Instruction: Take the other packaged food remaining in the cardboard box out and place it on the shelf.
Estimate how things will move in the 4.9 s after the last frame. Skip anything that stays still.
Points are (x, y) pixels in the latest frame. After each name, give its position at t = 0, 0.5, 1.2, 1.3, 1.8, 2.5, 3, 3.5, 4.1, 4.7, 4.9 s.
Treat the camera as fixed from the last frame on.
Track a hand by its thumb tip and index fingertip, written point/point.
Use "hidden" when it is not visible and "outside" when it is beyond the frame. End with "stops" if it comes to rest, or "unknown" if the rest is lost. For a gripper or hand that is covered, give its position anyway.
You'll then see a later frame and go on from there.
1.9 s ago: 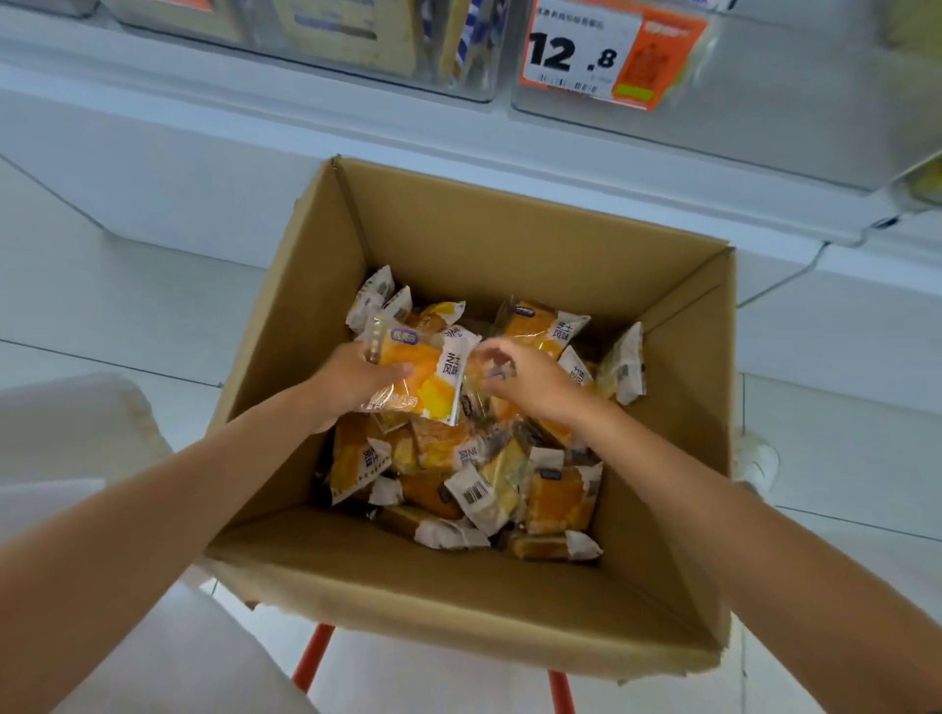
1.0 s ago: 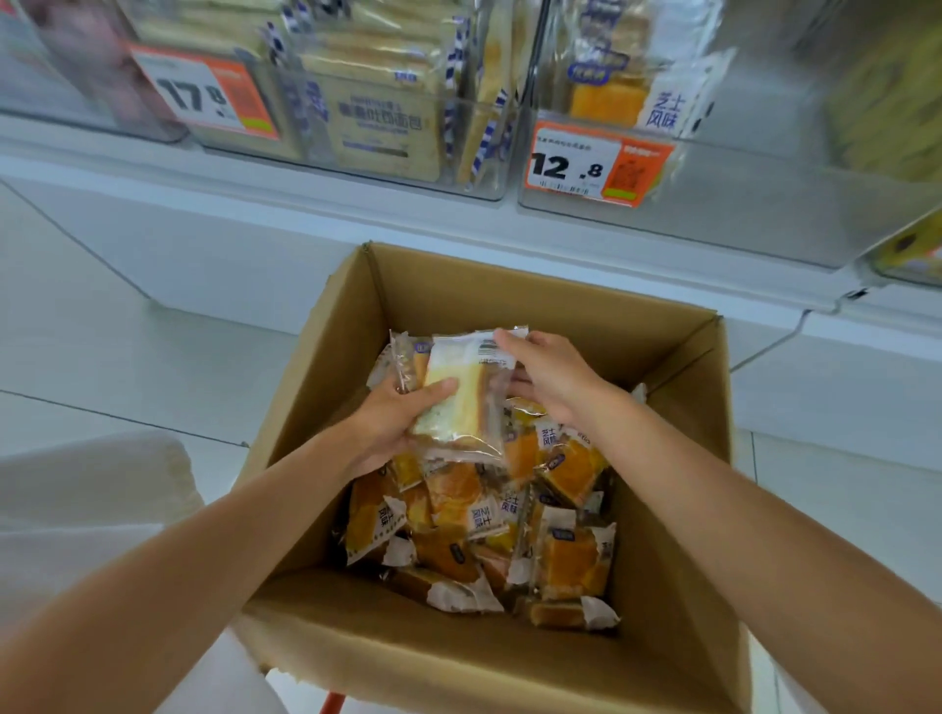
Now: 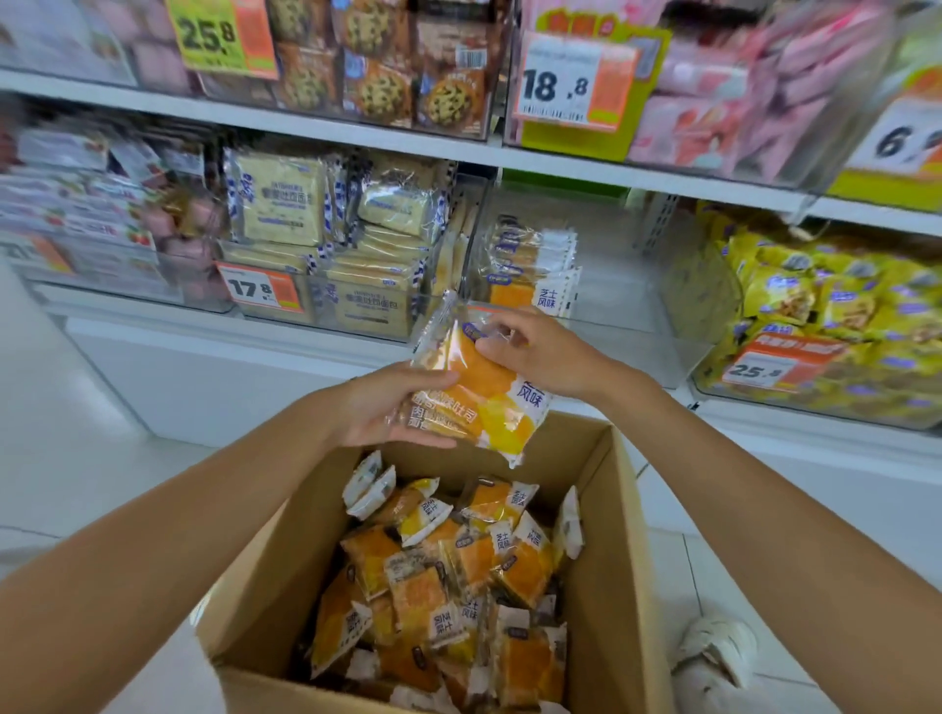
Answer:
orange cheese toast packet: (446, 405) (545, 255) (535, 273) (534, 272) (531, 287) (517, 289) (519, 300) (519, 300) hidden hidden hidden
orange cheese toast packet: (486, 387) (557, 276) (545, 292) (540, 289) (533, 312) (521, 312) (527, 324) stops
orange cheese toast packet: (527, 562) (527, 562) (527, 562) (527, 562) (527, 562) (527, 562) (527, 562) (527, 562) (485, 584) (446, 529) (402, 529)
left hand: (463, 381)/(473, 383) (546, 273)/(534, 226) (528, 264)/(521, 242) (524, 259)/(517, 239) (518, 284)/(519, 278) (506, 289)/(505, 267) (499, 277)/(498, 272) (459, 410)/(457, 420) (395, 530)/(398, 533) (428, 508)/(425, 508) (396, 505)/(392, 498)
right hand: (471, 346)/(473, 338) (563, 293)/(573, 249) (535, 298)/(534, 251) (531, 295)/(534, 247) (568, 282)/(571, 293) (523, 272)/(513, 278) (534, 281)/(535, 268) (495, 460)/(489, 456) (476, 552)/(499, 521) (478, 491)/(469, 502) (490, 541)/(504, 529)

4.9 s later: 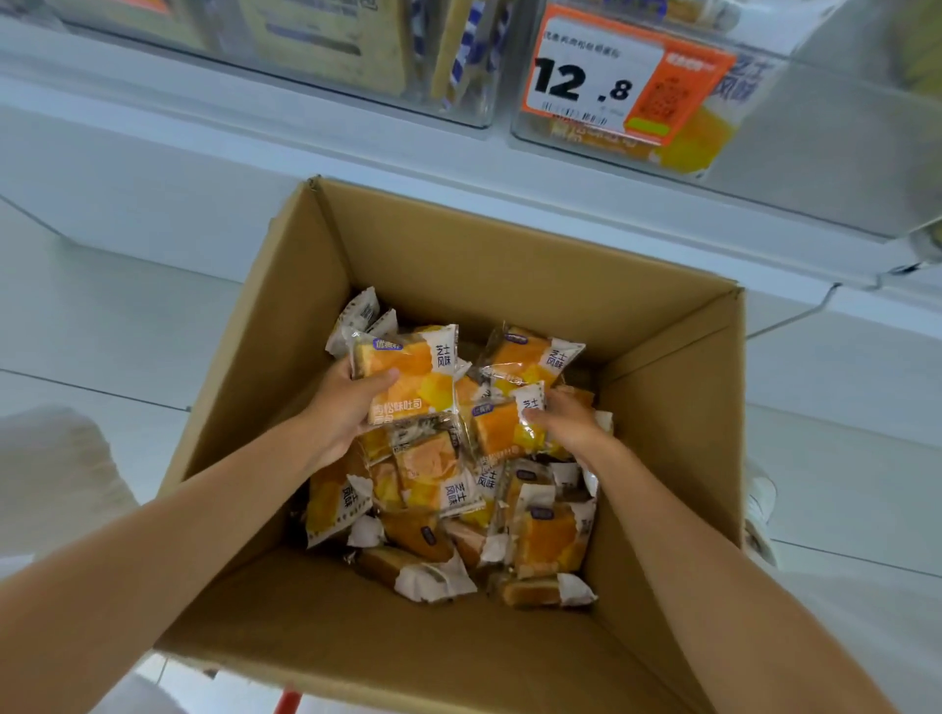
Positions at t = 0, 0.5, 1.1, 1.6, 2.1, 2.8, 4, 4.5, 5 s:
orange cheese toast packet: (408, 375) (387, 368) (631, 205) outside outside outside outside stops
orange cheese toast packet: (508, 424) (487, 397) (703, 259) outside outside outside outside stops
orange cheese toast packet: (527, 361) (527, 361) (527, 361) (527, 361) (527, 361) (527, 361) (527, 361) (527, 361) (497, 342)
left hand: (397, 372)/(392, 358) (381, 360)/(374, 346) (708, 252)/(668, 187) outside outside outside outside (427, 334)/(425, 350) (432, 357)/(402, 342)
right hand: (518, 410)/(534, 392) (492, 382)/(503, 362) (711, 284)/(822, 126) outside outside (760, 14)/outside outside (565, 390)/(575, 371) (521, 339)/(523, 333)

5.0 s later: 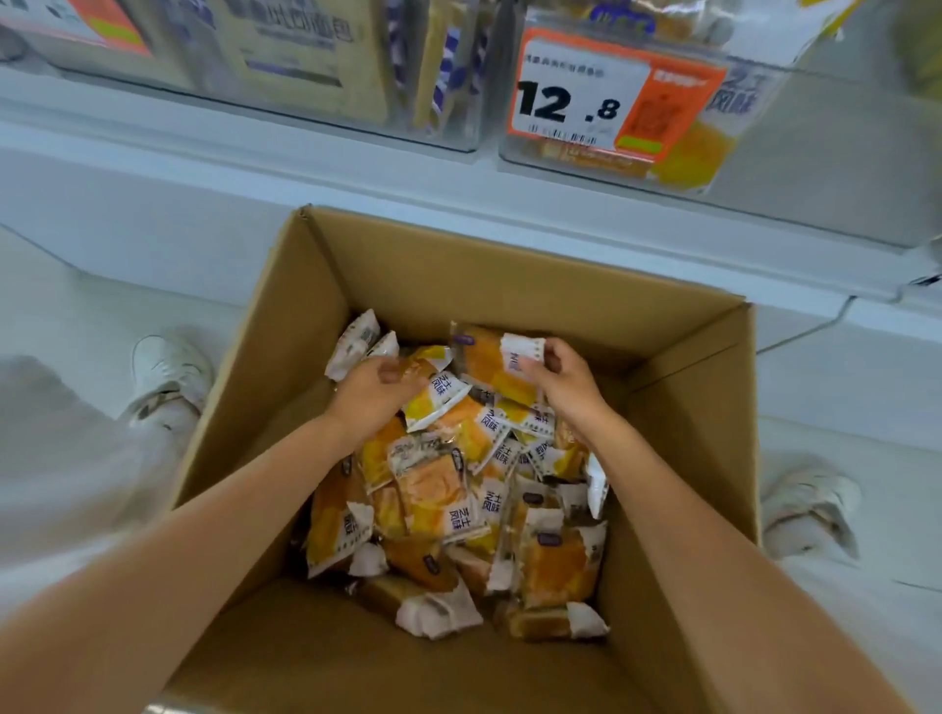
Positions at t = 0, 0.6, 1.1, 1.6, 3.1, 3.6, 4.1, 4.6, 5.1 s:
orange cheese toast packet: (497, 362) (391, 379) (386, 395) (410, 398) outside outside outside outside outside
orange cheese toast packet: hidden (518, 392) (498, 408) (499, 362) (859, 11) outside outside (840, 7) (840, 7)
left hand: (429, 380)/(400, 364) (387, 367)/(378, 355) (386, 382)/(375, 369) (395, 346)/(392, 369) outside outside outside outside (410, 352)/(399, 379)
right hand: (521, 359)/(524, 352) (499, 421)/(507, 390) (486, 436)/(477, 387) (496, 368)/(529, 327) (807, 56)/outside (745, 65)/outside (761, 1)/outside outside (531, 412)/(539, 411)

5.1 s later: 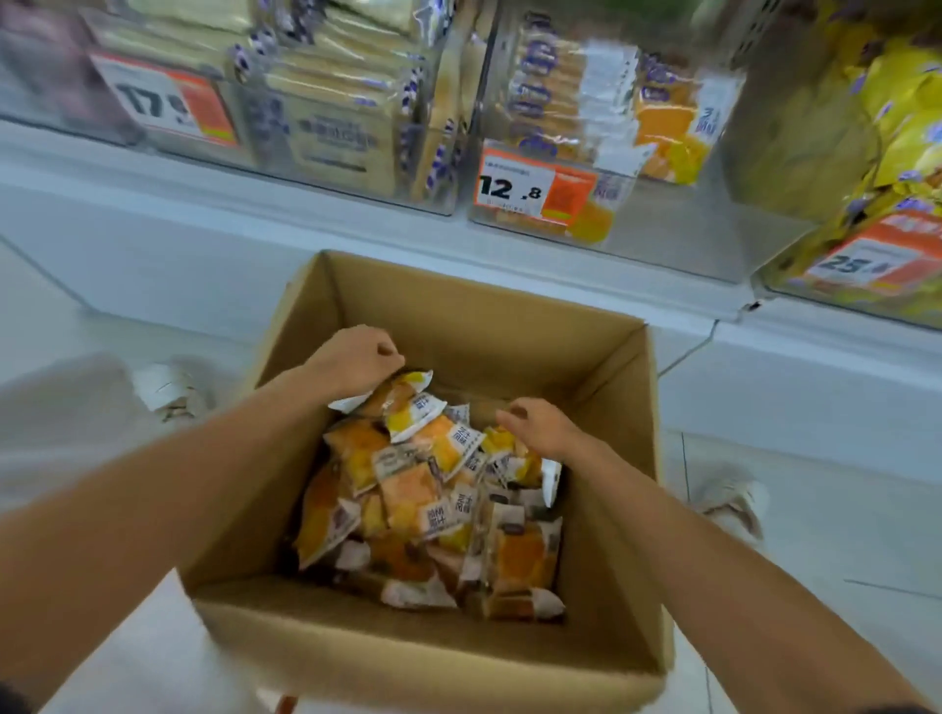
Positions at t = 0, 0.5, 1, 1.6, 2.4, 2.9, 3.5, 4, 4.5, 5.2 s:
orange cheese toast packet: (446, 443) (444, 444) (399, 413) (381, 373) (797, 34) (680, 123) (681, 127) (681, 125) (720, 125) hidden
orange cheese toast packet: (414, 493) (414, 493) (414, 493) (450, 434) (787, 85) (673, 152) (675, 156) (676, 152) (715, 148) hidden
orange cheese toast packet: hidden hidden hidden hidden (469, 426) (469, 426) (469, 426) (469, 426) (469, 426) (442, 436)
left hand: (402, 359)/(392, 380) (374, 421)/(377, 425) (398, 407)/(381, 403) (384, 375)/(381, 367) (667, 122)/(656, 2) (627, 144)/(607, 86) (627, 139)/(612, 82) (627, 139)/(610, 85) (569, 196)/(543, 204) (370, 415)/(371, 420)
right hand: (494, 413)/(501, 416) (455, 442)/(475, 447) (459, 415)/(449, 429) (461, 436)/(455, 415) (776, 127)/(843, 37) (656, 181)/(659, 94) (646, 202)/(662, 78) (647, 186)/(674, 71) (611, 230)/(622, 216) (452, 419)/(464, 419)

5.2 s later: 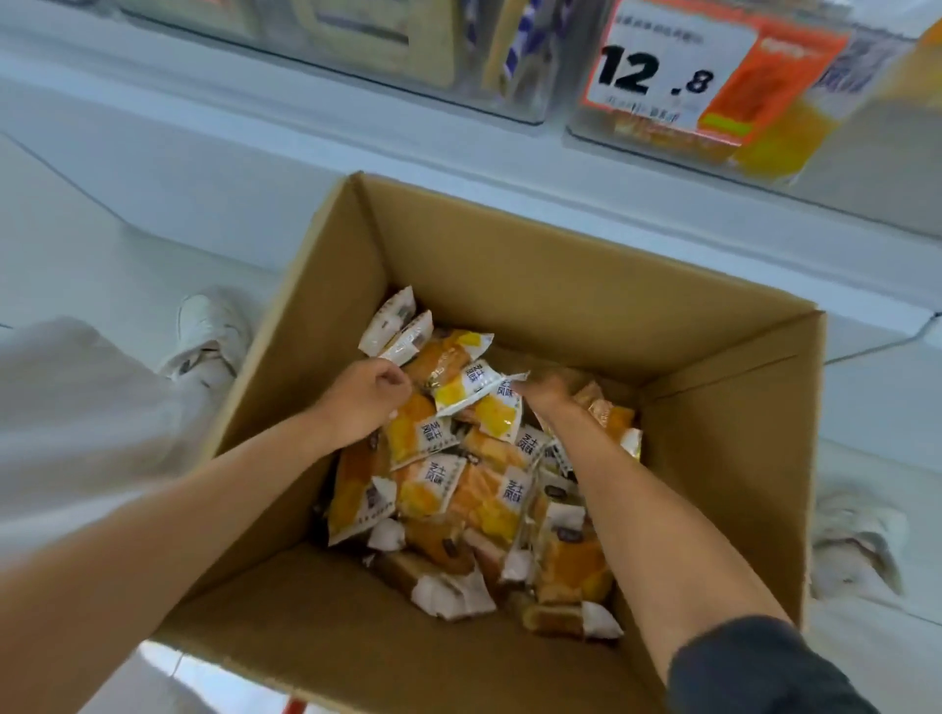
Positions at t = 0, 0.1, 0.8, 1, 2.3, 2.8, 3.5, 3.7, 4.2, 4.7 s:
orange cheese toast packet: (496, 409) (490, 412) (441, 397) (430, 395) hidden outside outside outside stops
orange cheese toast packet: (556, 501) (556, 501) (556, 501) (530, 502) outside outside outside outside stops
left hand: (411, 388)/(412, 393) (411, 390)/(414, 393) (421, 373)/(417, 368) (414, 380)/(412, 368) unknown
right hand: (510, 389)/(524, 388) (506, 391)/(512, 389) (526, 430)/(521, 421) (491, 492)/(503, 472) outside outside outside outside (580, 392)/(572, 375) (494, 389)/(492, 391)

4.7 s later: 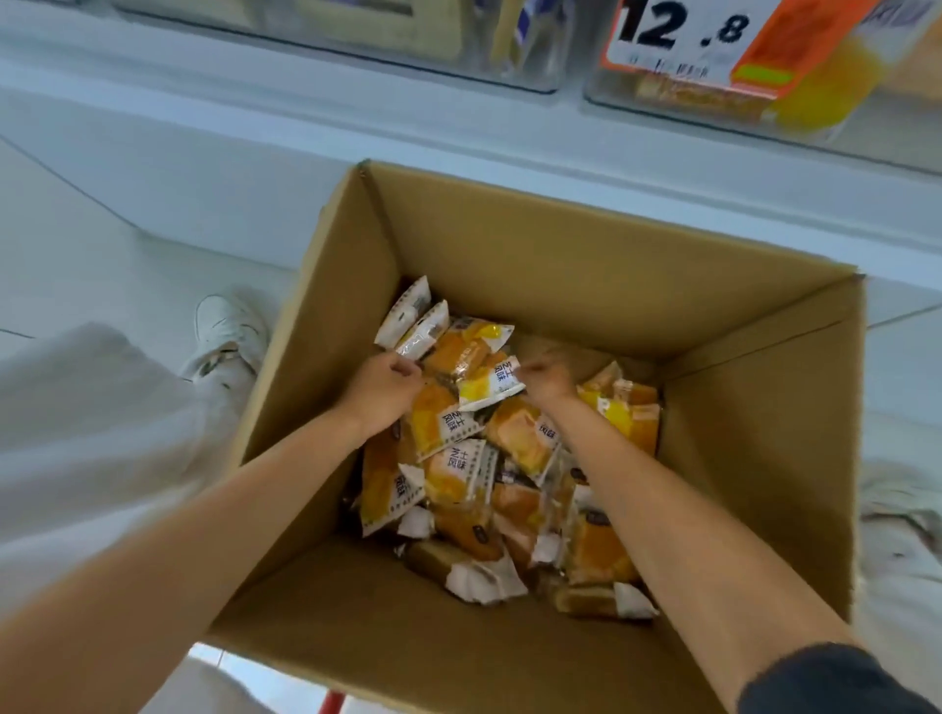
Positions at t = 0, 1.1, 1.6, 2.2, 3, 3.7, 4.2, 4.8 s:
orange cheese toast packet: (486, 380) (444, 388) (440, 378) (644, 280) outside outside outside hidden
orange cheese toast packet: (611, 417) (564, 417) (573, 414) (626, 321) outside (878, 111) (937, 89) (937, 89)
left hand: (420, 378)/(425, 378) (444, 376)/(435, 364) (439, 376)/(429, 362) (661, 343)/(620, 247) outside outside (649, 229)/(633, 255) (438, 377)/(442, 385)
right hand: (513, 374)/(512, 377) (575, 407)/(568, 358) (561, 399)/(564, 377) (700, 333)/(821, 118) outside outside (706, 306)/(686, 295) (522, 431)/(540, 432)

